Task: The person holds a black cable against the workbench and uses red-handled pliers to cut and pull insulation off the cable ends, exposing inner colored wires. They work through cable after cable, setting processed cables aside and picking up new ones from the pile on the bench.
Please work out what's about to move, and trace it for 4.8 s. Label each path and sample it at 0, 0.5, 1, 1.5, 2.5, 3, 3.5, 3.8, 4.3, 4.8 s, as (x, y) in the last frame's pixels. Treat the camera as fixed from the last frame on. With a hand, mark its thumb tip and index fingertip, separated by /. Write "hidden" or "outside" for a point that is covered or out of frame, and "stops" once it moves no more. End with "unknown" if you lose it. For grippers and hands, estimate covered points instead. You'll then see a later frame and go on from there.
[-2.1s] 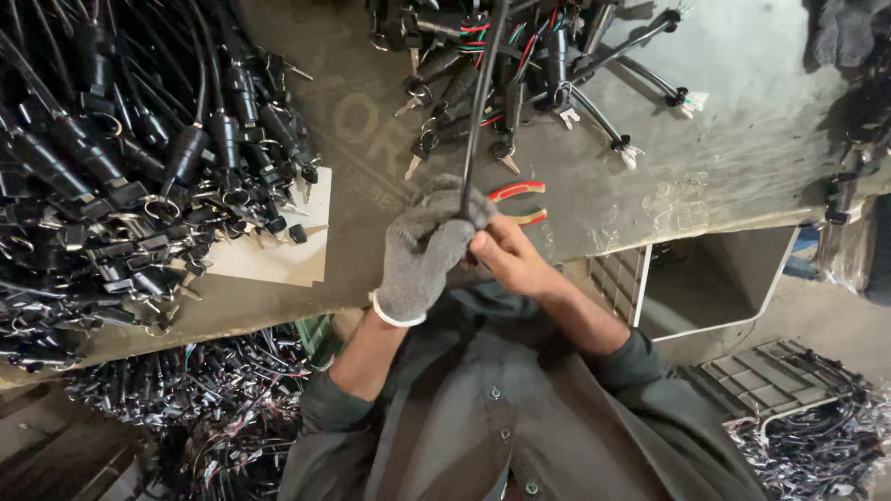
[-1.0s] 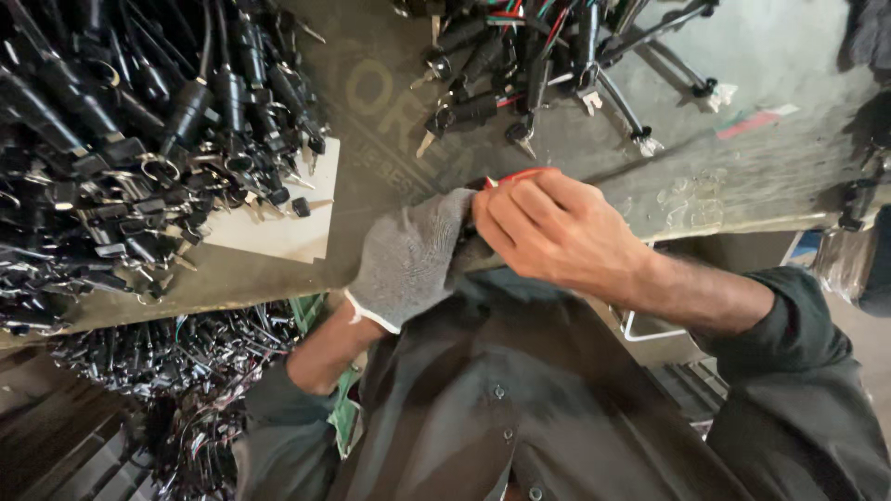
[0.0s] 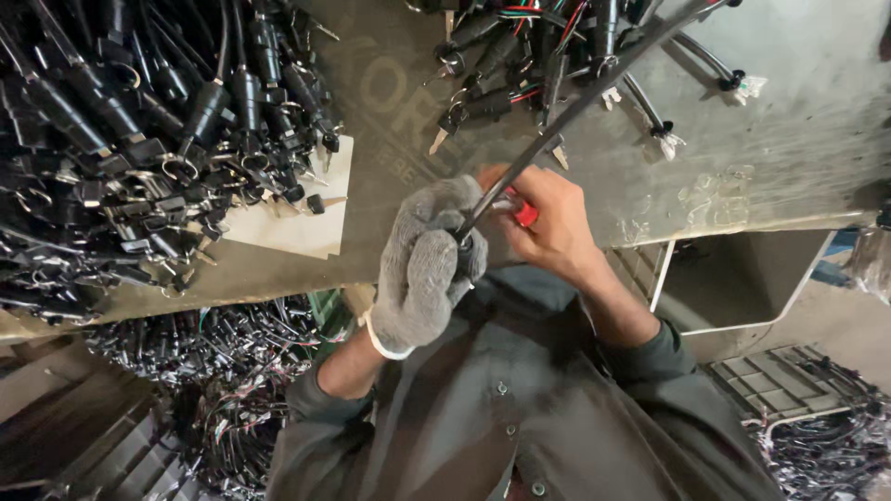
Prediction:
red-handled pliers: (521, 212) (504, 206) (511, 219) (501, 227) (490, 166) (513, 176) stops
black cable with key switch: (508, 178) (508, 183) (508, 180) (503, 169) (243, 210) hidden hidden hidden hidden hidden
black cable with key switch: hidden hidden hidden hidden hidden hidden (422, 115) (490, 201) (433, 291) (413, 193)
left hand: (449, 238)/(465, 193) (485, 275)/(463, 178) (483, 250)/(438, 187) (457, 222)/(442, 182) (324, 206)/(250, 146) (505, 108)/(528, 63) (393, 176)/(412, 163) (451, 250)/(461, 233) (469, 217)/(486, 209) (442, 220)/(464, 205)
right hand: (498, 218)/(497, 197) (472, 216)/(495, 187) (485, 219)/(509, 200) (484, 238)/(502, 213) (468, 198)/(492, 136) (566, 111)/(549, 94) (588, 56)/(626, 18) (499, 155)/(446, 175) (426, 318)/(421, 297) (476, 229)/(494, 201)

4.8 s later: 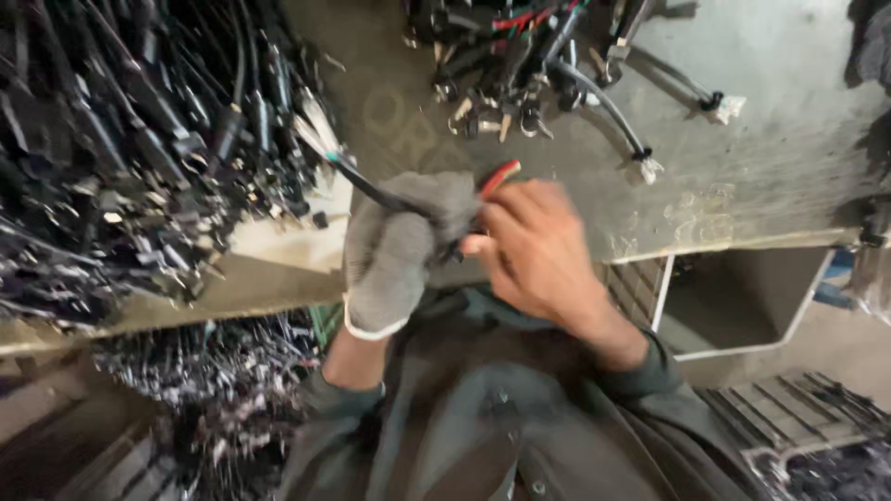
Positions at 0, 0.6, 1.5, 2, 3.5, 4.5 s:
red-handled pliers: (493, 186) (493, 186) (493, 186) (493, 186) (546, 210) (498, 229)
black cable with key switch: (406, 207) (553, 261) (400, 221) (427, 171) (481, 180) (491, 192)
left hand: (433, 232)/(454, 219) (505, 275)/(504, 262) (488, 238)/(465, 205) (481, 234)/(468, 188) (440, 246)/(452, 212) (466, 254)/(435, 203)
right hand: (465, 241)/(483, 215) (811, 189)/(703, 193) (498, 232)/(478, 196) (484, 230)/(477, 235) (497, 223)/(487, 192) (486, 239)/(505, 219)

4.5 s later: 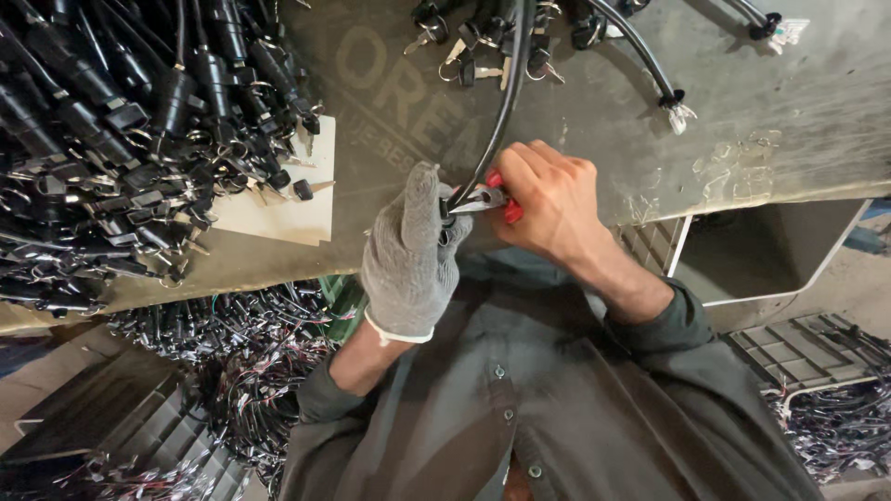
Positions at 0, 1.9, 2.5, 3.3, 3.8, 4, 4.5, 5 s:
red-handled pliers: (498, 198) (501, 137) stops
black cable with key switch: hidden hidden (433, 141) (469, 264) (551, 264) (626, 308) (399, 129) (412, 213)
left hand: (464, 224)/(425, 170) (454, 191)/(428, 114) (419, 215)/(430, 196) (455, 226)/(470, 199) (520, 280)/(531, 266) (581, 324)/(585, 309) (420, 179)/(437, 155) (459, 215)/(454, 185)

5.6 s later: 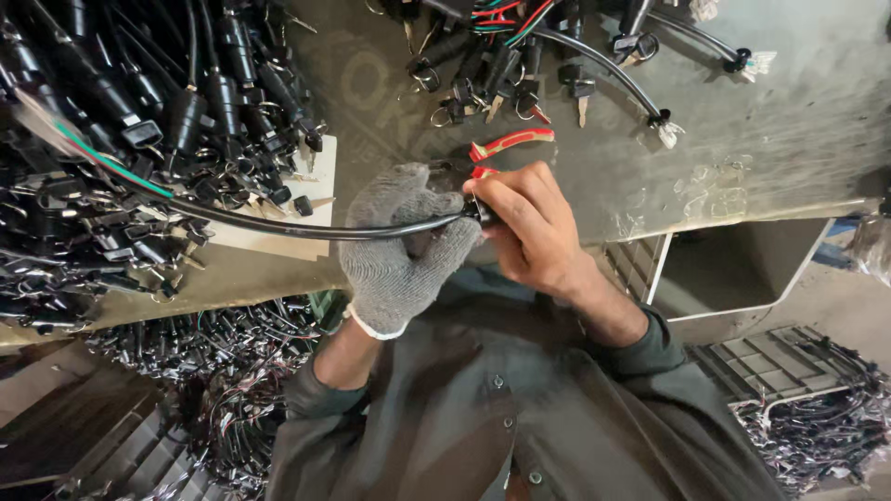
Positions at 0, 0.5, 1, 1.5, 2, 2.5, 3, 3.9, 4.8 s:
red-handled pliers: (491, 157) (491, 157) (491, 157) (491, 157) (496, 163) (495, 213) (490, 214) (505, 222) (510, 242)
black cable with key switch: (390, 231) (404, 210) (397, 185) (437, 145) (434, 134) (506, 191) (479, 169) (513, 191) (527, 214)
left hand: (473, 231)/(437, 189) (474, 228)/(444, 176) (482, 251)/(487, 202) (457, 204)/(467, 178) (431, 213)/(442, 192) (448, 232)/(446, 171) (477, 256)/(437, 182) (496, 269)/(462, 200) (480, 278)/(488, 208)
right hand: (487, 219)/(479, 185) (486, 223)/(473, 195) (475, 236)/(466, 239) (472, 199)/(471, 165) (489, 201)/(503, 156) (456, 210)/(490, 190) (483, 222)/(491, 196) (473, 214)/(500, 200) (460, 230)/(494, 216)

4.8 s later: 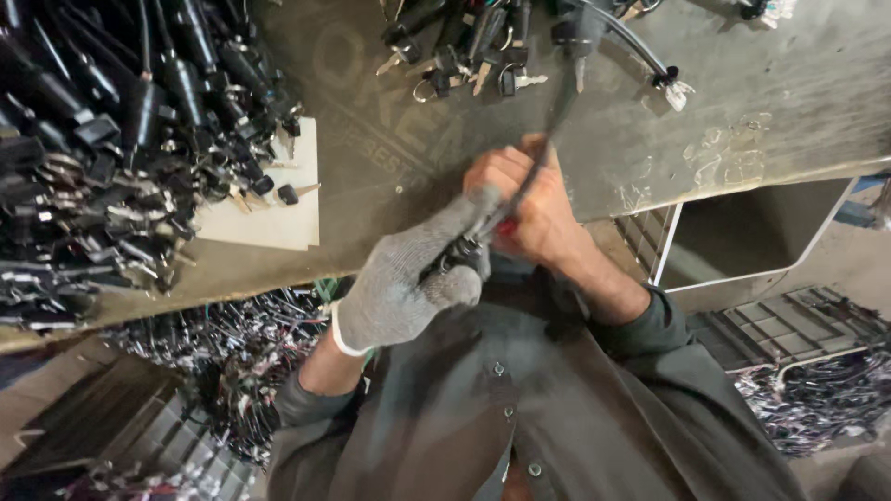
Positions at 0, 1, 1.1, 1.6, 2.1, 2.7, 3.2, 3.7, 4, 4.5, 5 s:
red-handled pliers: (504, 223) (501, 114) stops
black cable with key switch: hidden hidden hidden (466, 238) (436, 333) (419, 254) (580, 332) (392, 147) (396, 227) (384, 223) (383, 185)

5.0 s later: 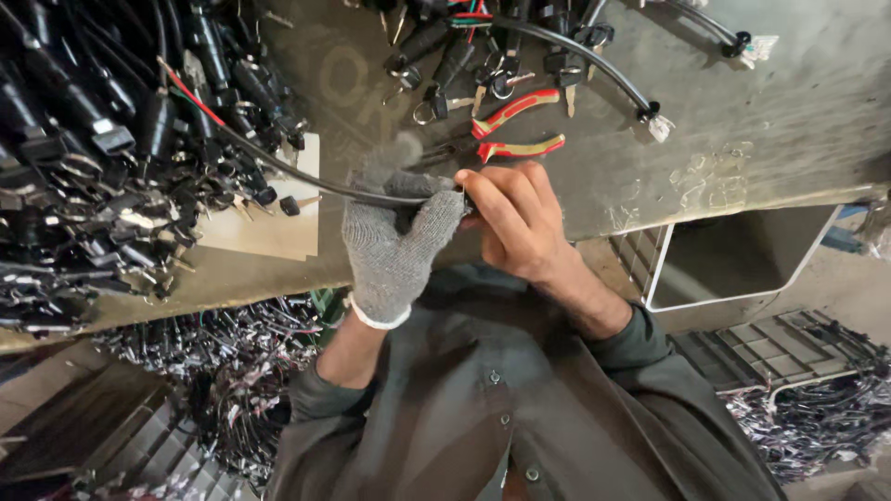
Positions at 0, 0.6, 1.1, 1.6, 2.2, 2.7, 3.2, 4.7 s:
red-handled pliers: (497, 135) (497, 135) (497, 135) (497, 135) (501, 158) (477, 201) (480, 207) (498, 225)
black cable with key switch: (383, 199) (380, 216) (384, 234) (458, 248) (384, 127) (482, 198) (483, 188) (513, 200)
left hand: (454, 207)/(413, 165) (453, 218)/(424, 178) (488, 249)/(475, 183) (469, 255)/(473, 238) (408, 200)/(416, 178) (425, 257)/(423, 192) (452, 265)/(437, 184) (470, 276)/(476, 200)
right hand: (466, 210)/(469, 172) (465, 215)/(462, 181) (468, 232)/(486, 236) (478, 257)/(458, 262) (476, 167)/(503, 117) (477, 202)/(466, 175) (448, 209)/(476, 189) (432, 222)/(467, 202)

